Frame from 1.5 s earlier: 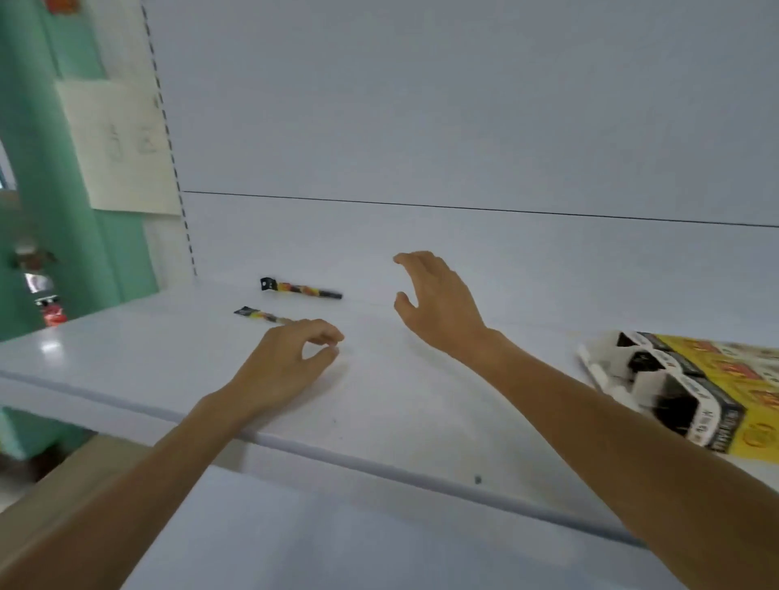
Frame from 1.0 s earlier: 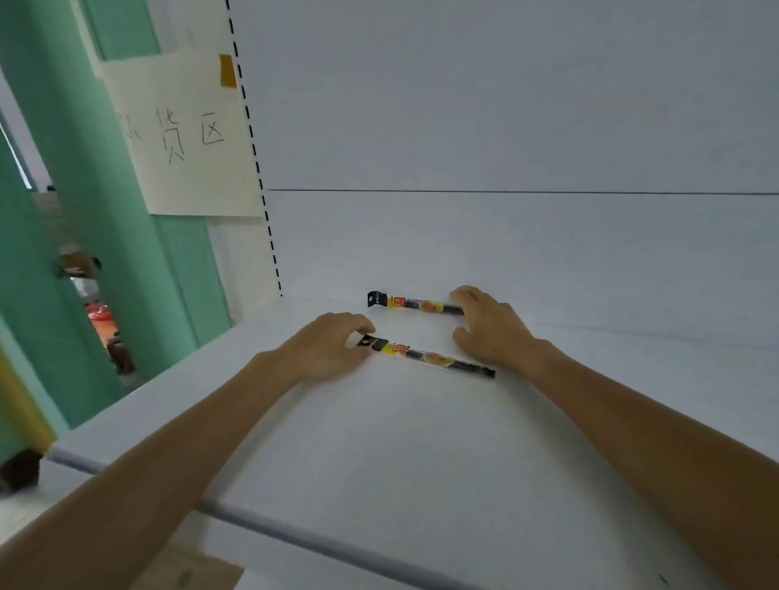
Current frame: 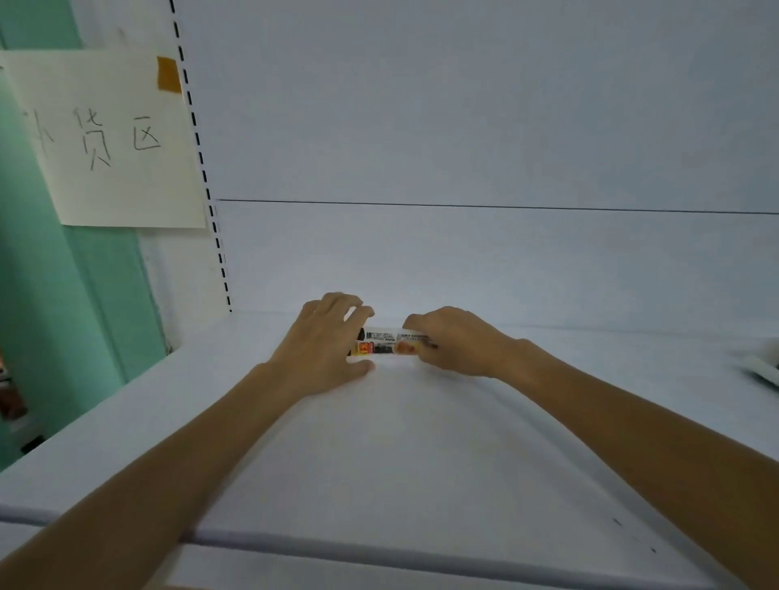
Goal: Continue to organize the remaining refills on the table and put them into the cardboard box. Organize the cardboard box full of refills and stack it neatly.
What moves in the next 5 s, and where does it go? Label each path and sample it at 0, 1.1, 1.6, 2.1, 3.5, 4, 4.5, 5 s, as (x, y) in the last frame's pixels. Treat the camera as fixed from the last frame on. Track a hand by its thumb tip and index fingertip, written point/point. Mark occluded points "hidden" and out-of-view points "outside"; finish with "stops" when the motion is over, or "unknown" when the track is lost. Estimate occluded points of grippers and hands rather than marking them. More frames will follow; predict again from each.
packaged pen refill: (389, 348) outside outside outside hidden hidden hidden hidden
packaged pen refill: (392, 335) outside outside outside hidden hidden hidden hidden
left hand: (378, 354)/(375, 304) outside/(767, 383) outside outside outside outside outside outside
right hand: (405, 338)/(408, 334) outside outside outside outside outside outside outside

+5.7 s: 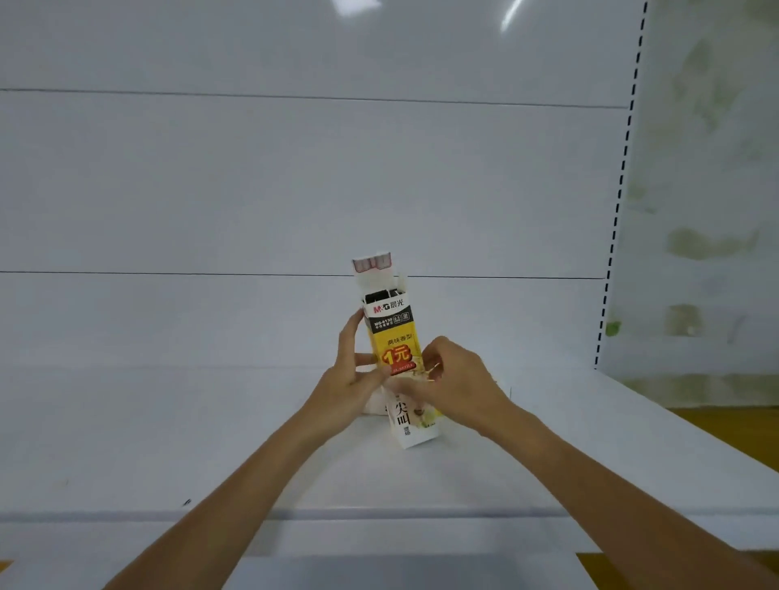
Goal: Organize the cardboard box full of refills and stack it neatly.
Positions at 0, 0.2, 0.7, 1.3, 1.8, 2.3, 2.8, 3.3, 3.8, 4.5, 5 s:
left hand: (401, 358)/(370, 299) (413, 347)/(391, 297) (401, 362)/(385, 310) (398, 333)/(381, 281) (398, 340)/(386, 280) (398, 343)/(391, 288) (403, 342)/(392, 280) (406, 338)/(390, 284) (398, 409)/(379, 343) (402, 413)/(377, 345) (419, 380)/(369, 304)
right hand: (385, 379)/(415, 359) (417, 332)/(433, 298) (406, 315)/(402, 290) (409, 316)/(419, 271) (420, 312)/(417, 267) (417, 309)/(417, 271) (428, 309)/(414, 284) (413, 295)/(419, 287) (409, 281)/(401, 290) (404, 323)/(386, 288) (412, 328)/(392, 286)

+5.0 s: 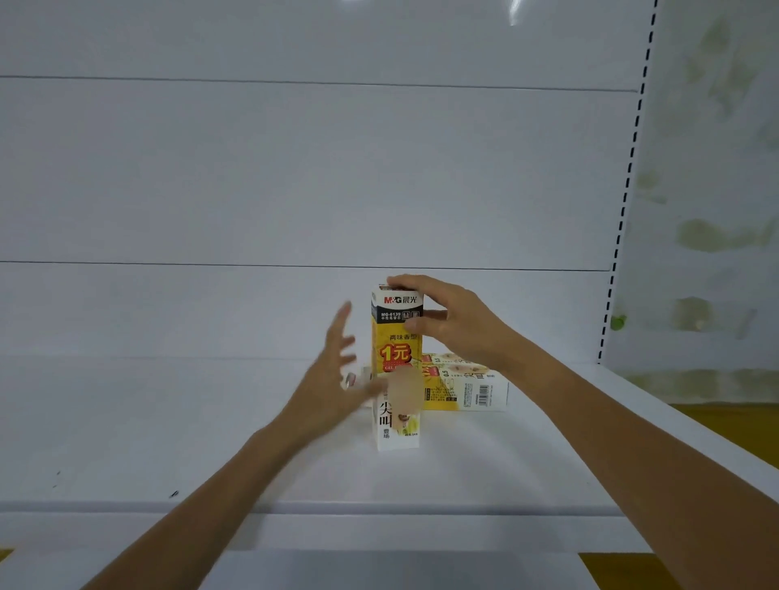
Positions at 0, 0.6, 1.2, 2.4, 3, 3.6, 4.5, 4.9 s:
yellow and white refill box: (397, 367) (397, 376) (441, 413) (434, 411) stops
yellow and white refill box: (443, 389) (443, 389) (435, 374) (411, 348) (297, 363) (301, 378) stops
left hand: (409, 373)/(359, 294) (351, 342)/(328, 340) (386, 422)/(365, 395) (332, 346)/(331, 325) (321, 354)/(278, 272) (317, 336)/(296, 290) (305, 278)/(302, 283) (312, 278)/(301, 288)
right hand: (405, 320)/(384, 277) (437, 417)/(441, 368) (461, 364)/(461, 363) (381, 344)/(388, 308) (317, 294)/(322, 264) (313, 304)/(308, 291) (322, 278)/(303, 288) (298, 304)/(305, 301)

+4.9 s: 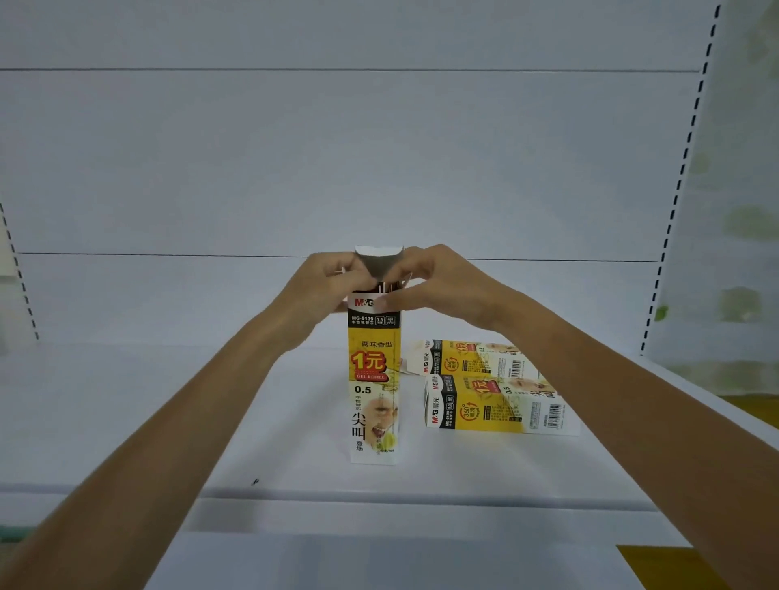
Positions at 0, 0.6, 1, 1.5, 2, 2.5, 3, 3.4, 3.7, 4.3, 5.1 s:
yellow and white refill box: (375, 375) (376, 376) (375, 375) (377, 373) (377, 373) (374, 373) (374, 371) (371, 371) (371, 371) (371, 373) (350, 367)
left hand: (384, 276)/(373, 286) (390, 357)/(368, 306) (393, 354)/(353, 286) (395, 357)/(352, 275) (394, 360)/(354, 268) (393, 359)/(363, 278) (391, 348)/(354, 274) (380, 358)/(354, 308) (379, 357)/(353, 307) (379, 357)/(349, 302) (321, 333)/(280, 340)
right hand: (371, 303)/(377, 299) (369, 307)/(367, 318) (380, 304)/(393, 262) (391, 300)/(396, 276) (388, 300)/(383, 273) (379, 295)/(381, 253) (382, 284)/(376, 275) (389, 272)/(373, 262) (389, 277)/(366, 269) (373, 310)/(368, 286) (376, 403)/(392, 341)

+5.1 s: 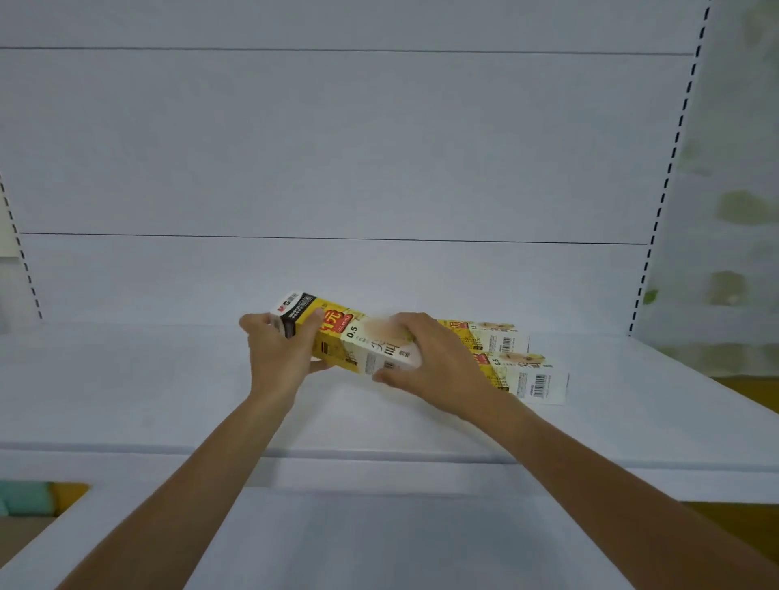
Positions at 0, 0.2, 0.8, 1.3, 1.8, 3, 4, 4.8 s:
yellow and white refill box: (347, 337) (394, 358) (507, 397) (486, 378) (466, 375) stops
yellow and white refill box: (472, 337) (472, 337) (472, 337) (472, 337) (455, 332) (350, 338) (357, 347) (359, 346)
left hand: (319, 305)/(280, 312) (364, 331)/(317, 332) (462, 401)/(414, 353) (445, 364)/(419, 353) (379, 343)/(367, 370) (368, 328)/(335, 256) (358, 273)/(345, 245) (335, 240)/(347, 244)
right hand: (372, 371)/(387, 314) (423, 383)/(425, 333) (533, 408)/(546, 386) (492, 325)/(502, 297) (460, 333)/(459, 324) (353, 266)/(359, 245) (356, 290)/(361, 246) (362, 291)/(358, 262)

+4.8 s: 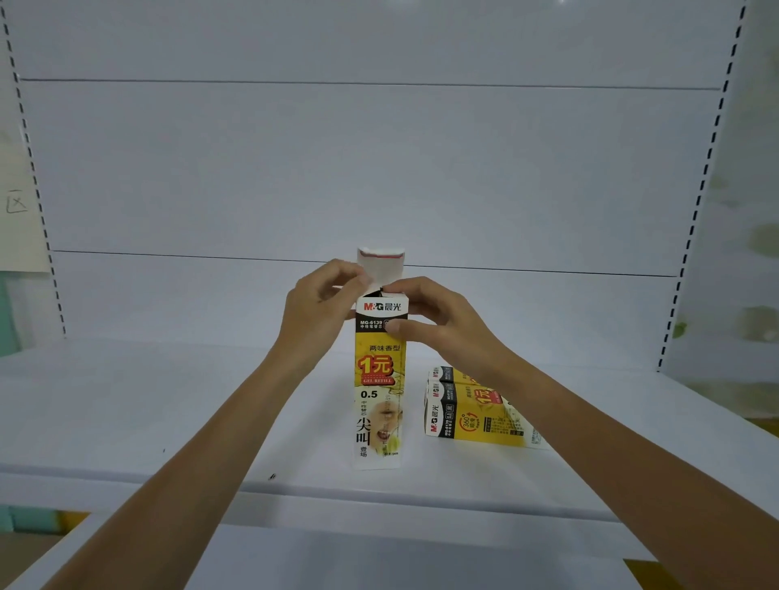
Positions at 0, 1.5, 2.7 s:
yellow and white refill box: (380, 377) (379, 374) (508, 439)
left hand: (360, 270)/(372, 274) (393, 349)/(375, 331) (477, 413)/(426, 406)
right hand: (386, 322)/(382, 292) (378, 283)/(367, 284) (529, 463)/(511, 400)

